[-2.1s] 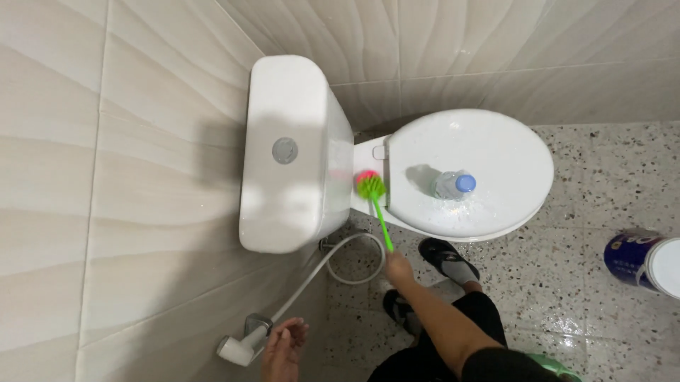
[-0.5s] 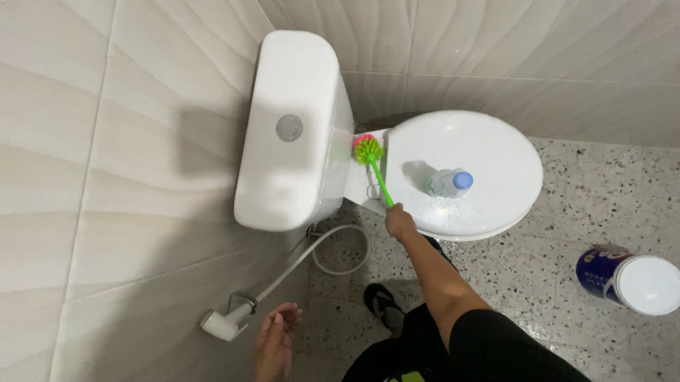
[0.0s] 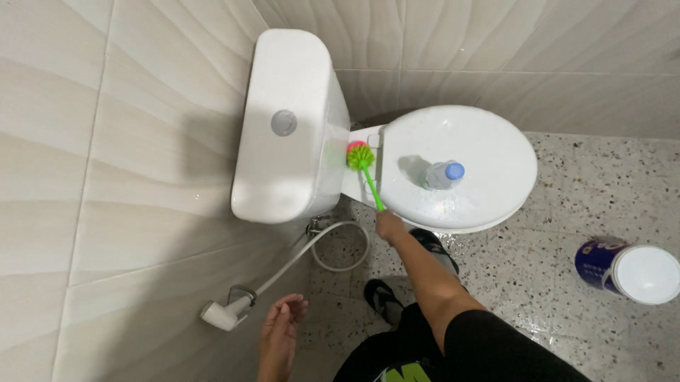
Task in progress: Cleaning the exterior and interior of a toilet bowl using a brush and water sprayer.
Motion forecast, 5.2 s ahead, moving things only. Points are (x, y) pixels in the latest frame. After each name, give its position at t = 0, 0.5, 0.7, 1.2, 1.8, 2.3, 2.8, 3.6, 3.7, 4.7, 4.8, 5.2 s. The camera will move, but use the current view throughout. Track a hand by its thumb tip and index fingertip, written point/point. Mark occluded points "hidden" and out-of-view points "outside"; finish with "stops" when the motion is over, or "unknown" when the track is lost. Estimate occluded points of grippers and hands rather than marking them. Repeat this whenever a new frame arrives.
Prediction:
green and pink toilet brush: (368, 177) (424, 110) (494, 113) (456, 132) (427, 137) (456, 205) (487, 125) (476, 194) (454, 179) (472, 166) (469, 120) (477, 113)
clear plastic bottle with blue cap: (442, 175) (442, 175) (442, 175) (439, 177) (441, 273) (496, 355) (535, 360) (592, 303) (599, 306) (600, 312) (600, 311) (602, 306)
left hand: (283, 305)/(296, 297) (349, 270)/(350, 259) (405, 235)/(398, 219) (465, 188)/(456, 171) (466, 286)/(448, 277) outside outside (670, 331)/(650, 343) outside/(662, 344) outside/(675, 356) outside/(677, 355) outside/(679, 349)
right hand: (380, 221)/(384, 223) (465, 177)/(468, 183) (524, 152)/(528, 165) (502, 153)/(513, 153) (472, 161)/(483, 158) (501, 183)/(511, 176) (517, 153)/(522, 149) (509, 155)/(509, 143) (499, 155)/(502, 143) (519, 143)/(519, 131) (511, 136)/(516, 127) (520, 130)/(523, 124)

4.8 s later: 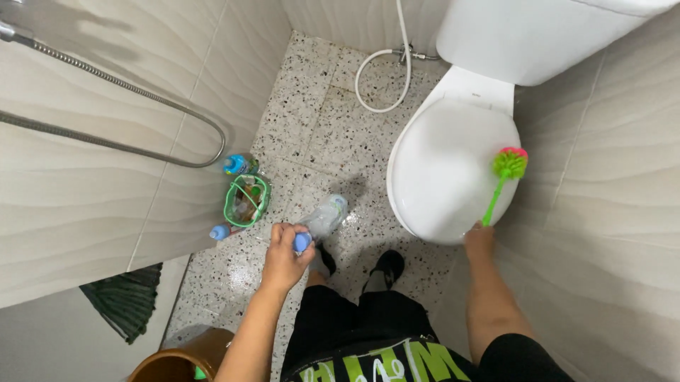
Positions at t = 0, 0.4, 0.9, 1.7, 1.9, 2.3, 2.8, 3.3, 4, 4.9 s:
green and pink toilet brush: (499, 187) (504, 195) (419, 204) (420, 197) (513, 181) (514, 187) (420, 188) (417, 151) (417, 131) (402, 187)
clear plastic bottle with blue cap: (323, 221) (330, 223) (327, 229) (325, 223) (324, 219) (327, 214) (328, 217) (317, 233) (312, 240) (316, 240)
left hand: (311, 246)/(303, 230) (316, 248)/(306, 233) (312, 255)/(304, 236) (310, 246)/(302, 228) (308, 242)/(299, 226) (313, 237)/(303, 220) (317, 244)/(309, 226) (313, 260)/(304, 245) (311, 265)/(302, 248) (317, 265)/(308, 246)
right hand: (472, 219)/(478, 229) (477, 227)/(479, 235) (452, 231)/(459, 238) (454, 230)/(462, 234) (485, 210)/(484, 219) (487, 217)/(488, 226) (452, 216)/(464, 220) (450, 175)/(462, 174) (443, 158)/(453, 161) (439, 180)/(440, 172)

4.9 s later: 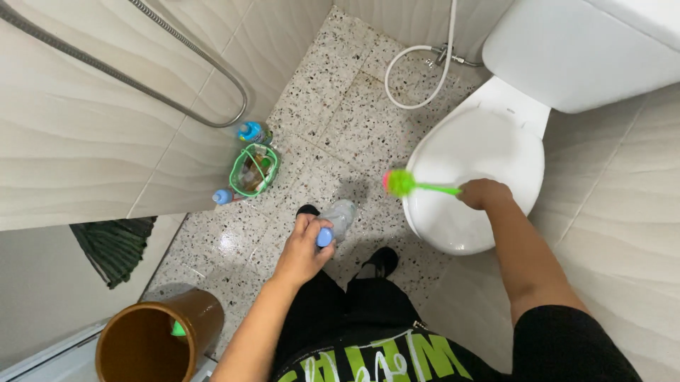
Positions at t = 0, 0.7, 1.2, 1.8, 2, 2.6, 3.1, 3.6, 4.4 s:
green and pink toilet brush: (423, 186) (494, 187) (496, 184) (525, 212) (428, 213) (434, 214) (458, 256) (434, 250) (412, 276)
clear plastic bottle with blue cap: (337, 220) (351, 220) (364, 218) (354, 209) (359, 205) (352, 166) (342, 153) (356, 169) (349, 146)
left hand: (333, 245)/(328, 224) (340, 241)/(336, 223) (350, 241)/(344, 222) (340, 229)/(333, 210) (343, 223)/(338, 203) (325, 170)/(331, 151) (323, 150)/(333, 136) (342, 170)/(343, 157) (336, 146)/(339, 136)
right hand: (462, 186)/(464, 179) (477, 229)/(478, 237) (476, 229)/(480, 236) (488, 240)/(486, 247) (456, 255)/(461, 259) (426, 258)/(425, 268) (408, 265)/(404, 274) (403, 270)/(400, 279) (387, 296)/(386, 304)

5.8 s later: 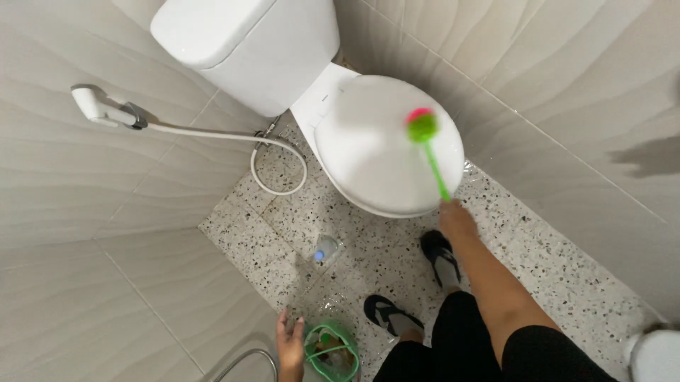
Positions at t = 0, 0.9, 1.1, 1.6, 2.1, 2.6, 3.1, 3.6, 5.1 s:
green and pink toilet brush: (431, 156) (401, 85) (465, 129) (389, 151) (383, 162) (448, 176) (441, 215) (441, 232) (434, 197)
left hand: (302, 318)/(288, 307) (324, 278)/(310, 270) (330, 272)/(315, 263) (332, 255)/(319, 243) (295, 289)/(284, 274) (299, 287)/(291, 270) (329, 279)/(321, 260) (360, 273)/(350, 254) (342, 287)/(336, 268)
right hand: (441, 202)/(449, 210) (417, 121)/(426, 131) (482, 168)/(491, 182) (428, 181)/(437, 181) (421, 185)/(430, 186) (455, 222)/(462, 226) (474, 254)/(485, 256) (484, 265)/(494, 262) (473, 233)/(483, 238)

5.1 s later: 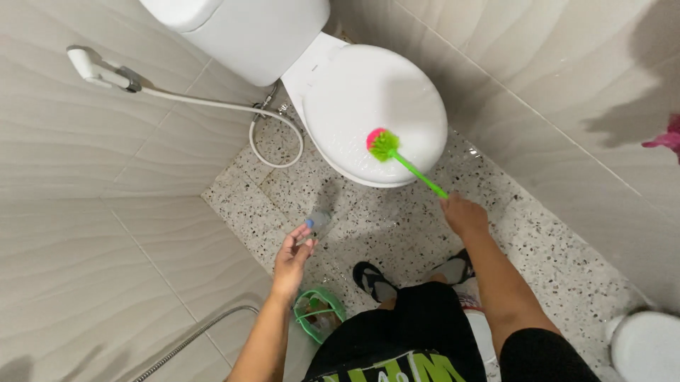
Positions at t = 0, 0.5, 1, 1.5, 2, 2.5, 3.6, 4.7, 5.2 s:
green and pink toilet brush: (408, 164) (420, 138) (406, 117) (357, 117) (350, 76) (338, 84) (318, 136) (321, 143) (420, 156)
left hand: (307, 240)/(304, 225) (266, 260)/(264, 244) (251, 254)/(249, 242) (286, 217)/(284, 209) (288, 225)/(284, 218) (279, 232)/(276, 224) (280, 291)/(273, 284) (283, 284)/(276, 276) (267, 255)/(263, 244)
right hand: (442, 200)/(454, 206) (426, 181)/(436, 186) (416, 156)/(426, 169) (397, 135)/(414, 140) (380, 102)/(395, 110) (370, 110)/(385, 116) (336, 111)/(352, 95) (345, 126)/(361, 112) (435, 125)/(442, 107)

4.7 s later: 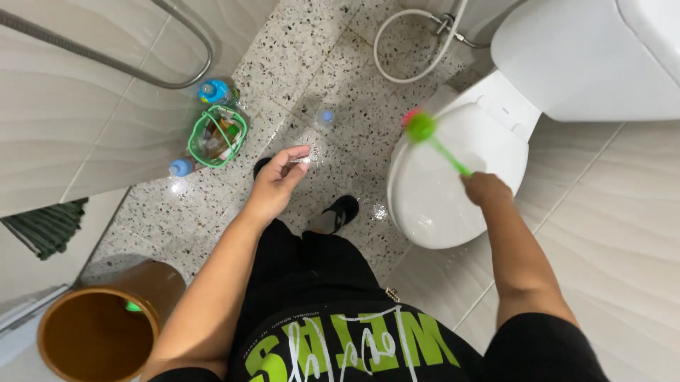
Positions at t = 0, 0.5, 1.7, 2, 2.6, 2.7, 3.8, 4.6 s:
green and pink toilet brush: (438, 145) (431, 242) (529, 183) (504, 182) (449, 186) (446, 195) (425, 220) (393, 242)
left hand: (306, 166)/(308, 150) (342, 150)/(349, 135) (394, 142)/(396, 129) (397, 144)/(400, 132) (397, 156)/(401, 146) (397, 160)/(401, 150) (413, 187)/(419, 181) (367, 179)/(374, 178)
right hand: (461, 175)/(473, 187) (463, 256)/(477, 256) (495, 207)/(483, 214) (474, 217)/(469, 226) (464, 226)/(460, 235) (453, 236)/(455, 242) (431, 261)/(424, 268) (382, 283)/(375, 287)

